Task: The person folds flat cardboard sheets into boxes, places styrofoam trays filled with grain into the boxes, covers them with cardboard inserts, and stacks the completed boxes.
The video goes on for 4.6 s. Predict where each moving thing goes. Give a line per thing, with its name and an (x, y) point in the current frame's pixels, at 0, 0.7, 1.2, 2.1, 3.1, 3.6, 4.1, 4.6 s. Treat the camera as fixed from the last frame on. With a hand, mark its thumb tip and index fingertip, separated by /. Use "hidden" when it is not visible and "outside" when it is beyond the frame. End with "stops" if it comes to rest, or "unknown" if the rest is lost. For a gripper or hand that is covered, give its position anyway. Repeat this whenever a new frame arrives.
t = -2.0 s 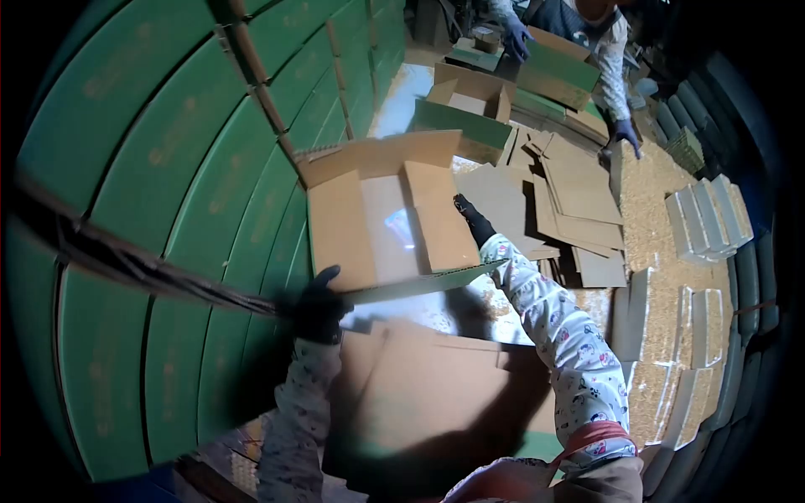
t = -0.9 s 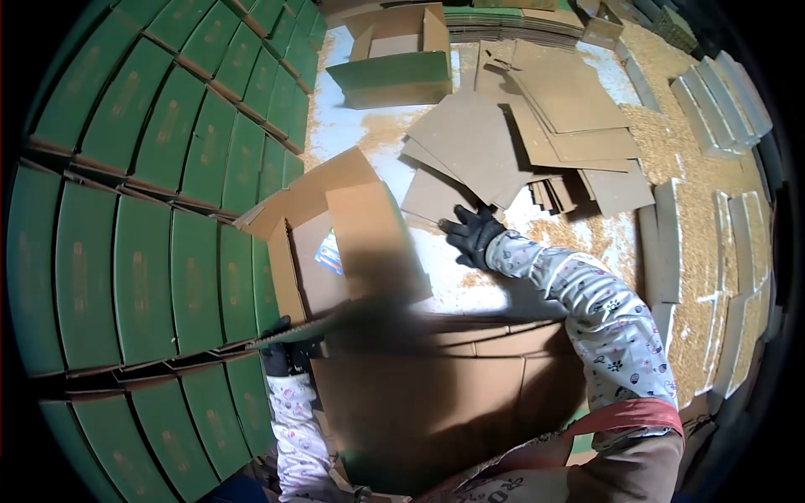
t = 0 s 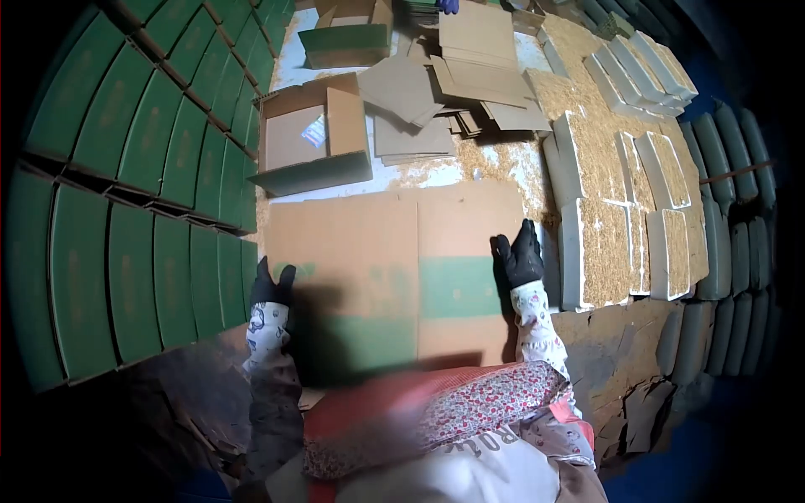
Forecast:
green cardboard box: (396, 277) (401, 342) (389, 304) (416, 227) (441, 248) (481, 265) stops
white foam tray of grain: (597, 251) (597, 251) (597, 251) (597, 251) (598, 252) (518, 161) (490, 256) (474, 263)
left hand: (288, 270)/(269, 257) (418, 449)/(419, 421) (396, 322)/(376, 231) (365, 351)/(377, 335) (336, 189)/(351, 159) (395, 159)/(404, 127) (404, 224)/(407, 161) (363, 136)/(380, 131)
right hand: (499, 241)/(526, 223) (443, 382)/(405, 293) (523, 280)/(507, 263) (452, 335)/(446, 297) (615, 310)/(611, 299) (614, 284)/(636, 222) (557, 319)/(573, 264) (569, 301)/(572, 274)

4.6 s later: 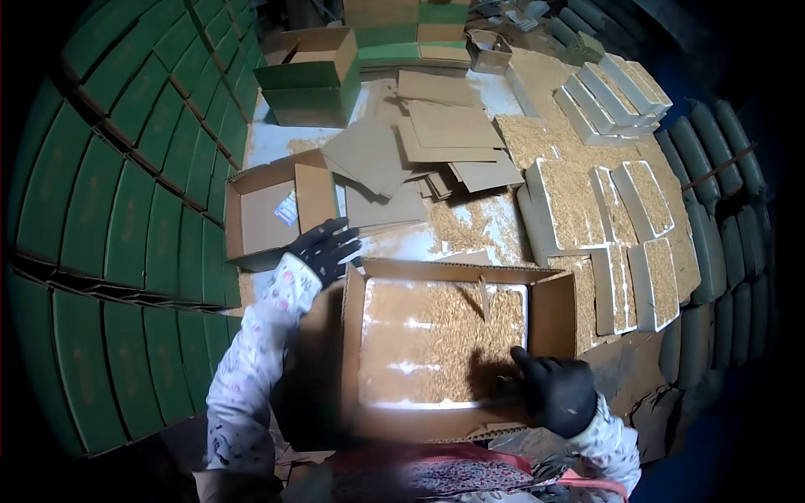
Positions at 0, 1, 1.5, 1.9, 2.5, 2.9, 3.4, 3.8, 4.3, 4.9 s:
green cardboard box: (453, 350) (453, 350) (453, 350) (453, 350) (456, 335) (429, 159) (270, 198) (260, 195) stops
green cardboard box: (314, 377) (314, 377) (314, 377) (314, 377) (314, 377) (314, 377) (314, 377) (354, 362) outside outside
brown cardboard insert: (384, 206) (424, 134) (460, 340) (468, 357) (460, 335) (415, 175) (254, 201) stops
small colorful card: hidden (514, 314) (525, 304) (539, 363) (478, 339) (443, 170) (260, 198) (250, 198) stops
left hand: (326, 227)/(343, 218) (324, 254)/(328, 228) (376, 415)/(377, 408) (372, 416)/(395, 393) (392, 378)/(373, 334) (201, 254)/(225, 245) (229, 263)/(238, 260) (267, 357)/(262, 350) (291, 433)/(220, 422) outside/(328, 467)
right hand: (532, 382)/(535, 356) (511, 313)/(514, 303) (526, 305)/(530, 303) (525, 379)/(519, 368) (524, 328)/(515, 322) (489, 185)/(476, 182) (330, 193)/(343, 178) (477, 321)/(490, 301) (485, 439)/(453, 393) (553, 316)/(540, 296)

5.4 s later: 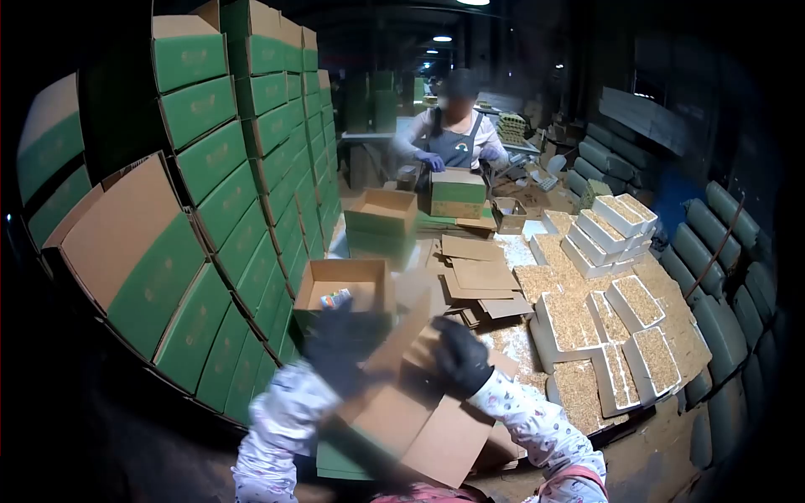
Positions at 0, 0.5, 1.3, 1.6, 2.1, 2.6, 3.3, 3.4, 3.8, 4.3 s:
green cardboard box: (421, 402) (421, 375) (456, 377) (457, 381) (476, 391) stops
white foam tray of grain: (569, 322) (569, 322) (566, 323) (549, 296) (478, 363) (469, 396) (463, 396) (463, 396) (463, 396) hidden
gray cardboard insert: (420, 291) (420, 291) (420, 291) (420, 291) (420, 291) (420, 291) (425, 292) (438, 295) (443, 288) (480, 361)
left hand: (417, 397)/(420, 344) (377, 408)/(380, 394) (405, 357)/(413, 346) (407, 360)/(410, 334) (425, 344)/(419, 321) (410, 333)/(405, 315) (445, 315)/(445, 306) (454, 317)/(451, 306) (444, 278)/(444, 269) (529, 422)/(535, 410)
right hand: (438, 354)/(438, 332) (465, 390)/(472, 354) (569, 334)/(578, 348) (581, 315)/(577, 315) (543, 374)/(543, 342) (511, 410)/(517, 402) (572, 374)/(571, 365) (561, 376)/(561, 367) (525, 407)/(528, 401) (514, 422)/(518, 413)

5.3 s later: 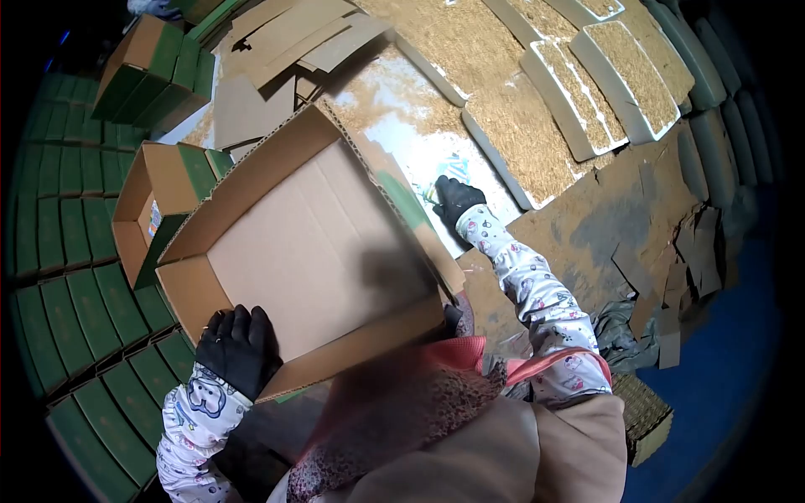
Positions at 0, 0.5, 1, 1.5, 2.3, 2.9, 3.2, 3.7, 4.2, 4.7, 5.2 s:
green cardboard box: (308, 251) (308, 251) (257, 292) (290, 207) (144, 209) (135, 208) stops
green cardboard box: (278, 350) (278, 350) (278, 350) (278, 350) (278, 350) (261, 304) (204, 421) (181, 426) (206, 416) (214, 336) (279, 303)
gray cardboard insert: (314, 251) (314, 251) (266, 295) (306, 214) (135, 220) (124, 221) stops
small blue and white card: (443, 186) (450, 143) (279, 272) (310, 194) (140, 210) (130, 216) stops
left hand: (269, 359)/(253, 310) (273, 355)/(256, 311) (256, 364)/(238, 314) (265, 301)/(255, 268) (154, 283)/(160, 264) (200, 341)/(189, 332) (196, 400)/(141, 401) (252, 484)/(217, 459) (203, 427)/(161, 400) (192, 356)/(175, 336) (185, 331)/(183, 297)
right hand: (438, 207)/(445, 191) (437, 164)/(441, 157) (383, 308)/(305, 212) (394, 159)/(385, 155) (178, 167)/(186, 150) (375, 192)/(380, 172) (322, 379)/(272, 337) (206, 169)/(131, 140) (186, 342)/(167, 324) (288, 344)/(280, 303) (423, 273)/(422, 201)

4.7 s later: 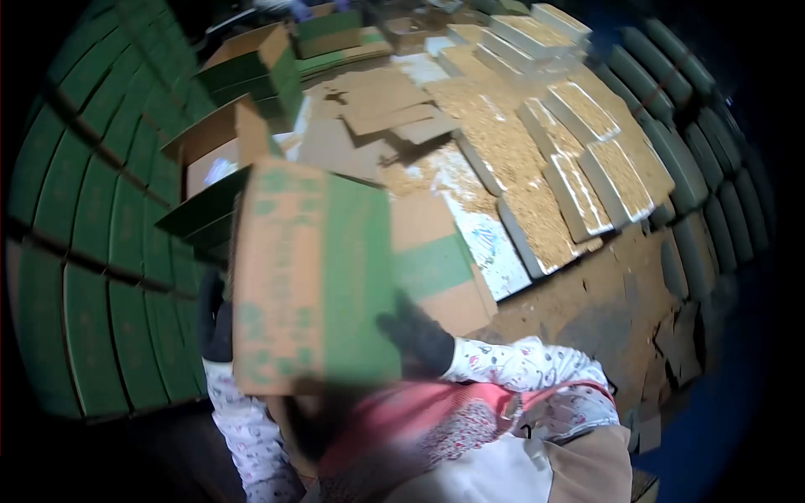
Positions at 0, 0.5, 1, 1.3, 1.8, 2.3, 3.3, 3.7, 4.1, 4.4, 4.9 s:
green cardboard box: (317, 277) (408, 254) (383, 236) (392, 224) (406, 309) (394, 314) (405, 248) stops
white foam tray of grain: (619, 180) (619, 180) (618, 180) (599, 162) (389, 187) (422, 208) (390, 231) (427, 214) (427, 214) (427, 214) hidden
tan cardboard insert: hidden hidden hidden hidden (387, 114) (387, 114) (387, 114) (387, 114) (399, 123) (398, 97) (410, 204)
small blue and white card: hidden hidden hidden hidden hidden hidden hidden (493, 221) (470, 247) (471, 252) (526, 155)
left hand: (248, 306)/(238, 281) (293, 259)/(301, 233) (298, 257)/(285, 233) (305, 255)/(293, 222) (310, 229)/(311, 205) (353, 294)/(306, 237) (365, 131)/(366, 115) (367, 129)/(363, 128) (368, 128)/(372, 122) (366, 111)/(364, 109) (385, 301)/(388, 293)
right hand: (396, 293)/(390, 267) (525, 225)/(528, 192) (630, 212)/(625, 211) (629, 210)/(613, 206) (517, 232)/(500, 167) (529, 232)/(516, 198) (457, 221)/(449, 192) (506, 219)/(509, 208) (470, 264)/(475, 250) (475, 260)/(477, 254) (522, 174)/(523, 168)

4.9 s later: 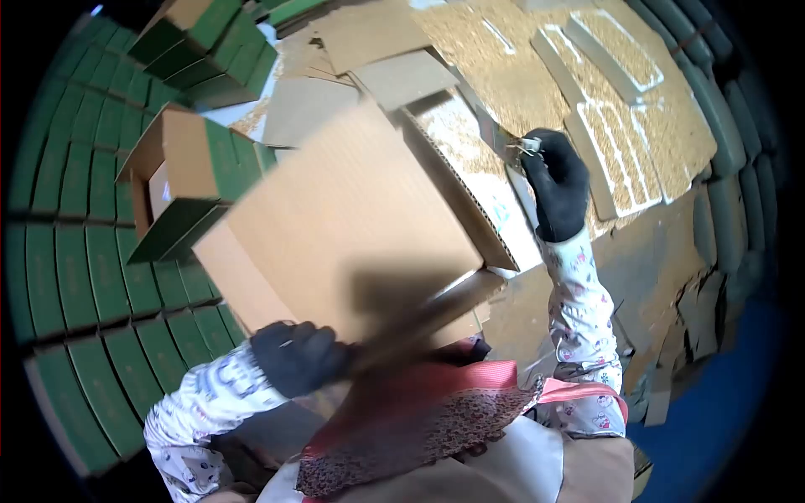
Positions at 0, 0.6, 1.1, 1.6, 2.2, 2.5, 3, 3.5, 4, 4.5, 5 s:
green cardboard box: (371, 258) (347, 265) (383, 215) (262, 70) (143, 176) stops
green cardboard box: (276, 313) (276, 313) (276, 313) (276, 313) (276, 313) (292, 319) (183, 485) (189, 485) (261, 424) (233, 447) (315, 283)
tan cardboard insert: (340, 233) (311, 323) (365, 233) (247, 76) (113, 198) (113, 198) (113, 198) (113, 198) hidden hidden hidden
small blue and white card: (522, 146) (340, 294) (370, 219) (255, 72) (122, 190) (122, 190) (122, 190) (122, 190) hidden hidden hidden
left hand: (320, 355)/(323, 345) (320, 361)/(319, 303) (345, 310)/(328, 273) (162, 244)/(161, 244) (189, 281)/(180, 275) (250, 315)/(244, 310) (295, 420)/(257, 392) (267, 423)/(212, 382) (205, 388)/(165, 345) (279, 398)/(243, 370) (220, 313)/(218, 285)
right hand: (522, 161)/(524, 151) (459, 293)/(402, 196) (468, 175)/(455, 172) (346, 79)/(338, 76) (300, 160)/(299, 136) (415, 233)/(425, 208) (273, 441)/(234, 370) (286, 329)/(242, 308) (231, 317)/(206, 300) (284, 399)/(248, 345) (562, 231)/(582, 188)

